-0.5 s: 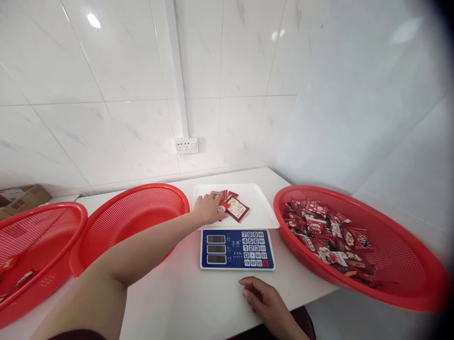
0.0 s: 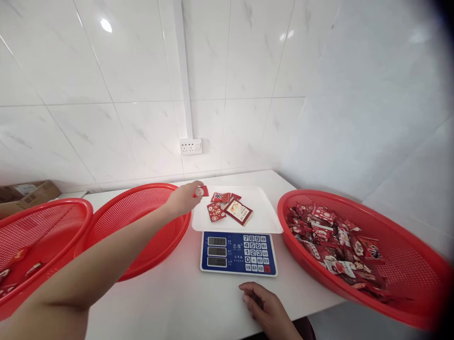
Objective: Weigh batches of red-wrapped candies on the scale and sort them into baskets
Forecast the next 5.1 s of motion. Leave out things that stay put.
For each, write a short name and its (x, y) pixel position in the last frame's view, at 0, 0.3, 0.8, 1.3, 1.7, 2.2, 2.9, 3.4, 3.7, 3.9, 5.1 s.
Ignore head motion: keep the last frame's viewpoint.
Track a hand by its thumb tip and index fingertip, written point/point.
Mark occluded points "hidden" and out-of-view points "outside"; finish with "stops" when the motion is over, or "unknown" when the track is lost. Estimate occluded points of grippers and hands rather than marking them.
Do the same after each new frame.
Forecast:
red candy with round white logo: (201, 191) (163, 224) stops
red candy with white spots: (215, 212) (215, 212) (217, 207) (175, 223) (175, 223) (175, 223) hidden hidden hidden hidden hidden
red candy with dark lettering: (220, 198) (220, 198) (220, 198) (220, 198) (225, 197) hidden hidden (164, 241) stops
small dark red candy: (235, 197) (235, 197) (235, 197) (235, 197) (235, 197) (235, 197) (235, 199) (195, 194) (174, 230) stops
large cream and maroon packet: (238, 212) (238, 212) (238, 212) (238, 212) (238, 212) (238, 212) (238, 212) (238, 212) (238, 212) (237, 213) (250, 261)
left hand: (198, 196)/(202, 187) (187, 205)/(197, 197) (212, 214)/(220, 213) (202, 201)/(201, 198) (226, 205)/(228, 197) (199, 196)/(197, 191) (239, 197)/(237, 193) (202, 191)/(199, 190) (218, 203)/(214, 202) (237, 211)/(231, 207) (259, 283)/(261, 274)
right hand: (244, 294)/(238, 290) (243, 294)/(237, 290) (243, 295)/(238, 291) (243, 294)/(237, 290) (244, 295)/(238, 291) (244, 296)/(237, 291) (244, 296)/(238, 291) (246, 297)/(239, 292) (245, 296)/(239, 291) (246, 296)/(239, 291) (253, 265)/(240, 252)

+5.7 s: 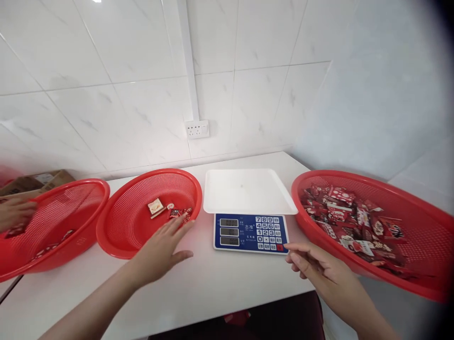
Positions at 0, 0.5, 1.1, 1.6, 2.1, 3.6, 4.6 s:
left hand: (189, 246)/(193, 219) (188, 209)/(191, 197) (238, 243)/(244, 234) (239, 248)/(246, 243) (237, 246)/(244, 243) (238, 247)/(244, 244) (233, 244)/(242, 242)
right hand: (293, 253)/(285, 250) (354, 239)/(340, 232) (356, 240)/(341, 219) (365, 199)/(369, 197) (365, 245)/(375, 244) (361, 235)/(359, 225) (247, 177)/(250, 175)

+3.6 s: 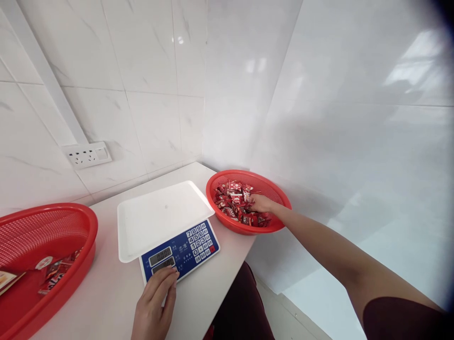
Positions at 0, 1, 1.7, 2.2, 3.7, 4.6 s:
small maroon wrapped candy: hidden (170, 198) (164, 206) stops
bright red candy packet: hidden hidden hidden hidden (170, 284) (150, 228)
white patterned candy packet: hidden hidden hidden hidden (214, 288) (197, 294)
left hand: (173, 285)/(179, 276) (167, 286)/(176, 277) (169, 285)/(176, 275) (170, 285)/(177, 275) (165, 280)/(168, 269) (191, 305)/(189, 289)
right hand: (249, 211)/(247, 205) (166, 200)/(170, 196) unknown

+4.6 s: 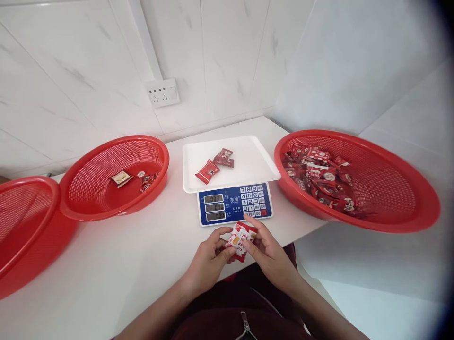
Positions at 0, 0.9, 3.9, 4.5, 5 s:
white patterned candy packet: (241, 239) (229, 175) stops
small red and white candy: hidden hidden (277, 141) (240, 159) (240, 159)
red KitKat candy: hidden hidden (274, 153) (246, 225) (232, 229)
red candy packet with white label: hidden hidden hidden (289, 241) (270, 258)
left hand: (237, 246)/(235, 232) (206, 236)/(213, 236) unknown
right hand: (245, 238)/(241, 218) (243, 174)/(234, 169) (284, 137)/(282, 140) (250, 215)/(249, 220) (247, 230)/(248, 239)

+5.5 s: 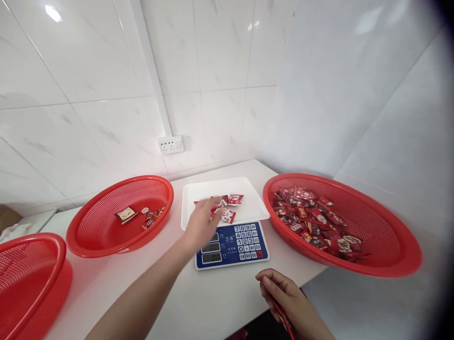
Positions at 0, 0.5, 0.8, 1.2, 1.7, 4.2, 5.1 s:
red plastic basket: (121, 215) (121, 215) (121, 215) (121, 215) (121, 215) hidden (117, 232)
red candy packet with white label: (282, 315) (241, 294) (229, 286) (223, 283) (239, 273) hidden hidden
left hand: (223, 211)/(224, 203) (255, 310)/(246, 267) (243, 295)/(239, 271) (229, 285)/(230, 272) (241, 303)/(219, 250) unknown
right hand: (260, 273)/(255, 279) (242, 267)/(234, 264) (239, 277)/(226, 264) (292, 240)/(297, 208) (234, 269)/(227, 259) (268, 263)/(261, 257) (237, 219)/(232, 206)

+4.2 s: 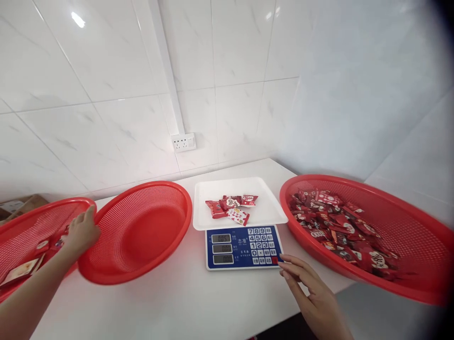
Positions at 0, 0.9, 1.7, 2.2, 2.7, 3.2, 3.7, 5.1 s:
bright red candy packet: (216, 209) (215, 203) (175, 204) (170, 218) (164, 233) (158, 248) stops
white patterned candy packet: (238, 216) (238, 216) (238, 216) (238, 216) (235, 218) (235, 217) (243, 216) (174, 225)
small red and white candy: (249, 200) (249, 200) (247, 202) (246, 196) (185, 207) (146, 226) stops
red KitKat candy: (232, 202) (232, 202) (232, 202) (232, 202) (232, 202) (232, 202) (232, 202) (208, 208)
right hand: (286, 272)/(278, 264) (252, 223)/(246, 208) (248, 200)/(242, 193) (252, 197)/(248, 200) (240, 228)/(235, 216) (243, 222)/(238, 226) (246, 215)/(239, 217) (232, 204)/(228, 197)

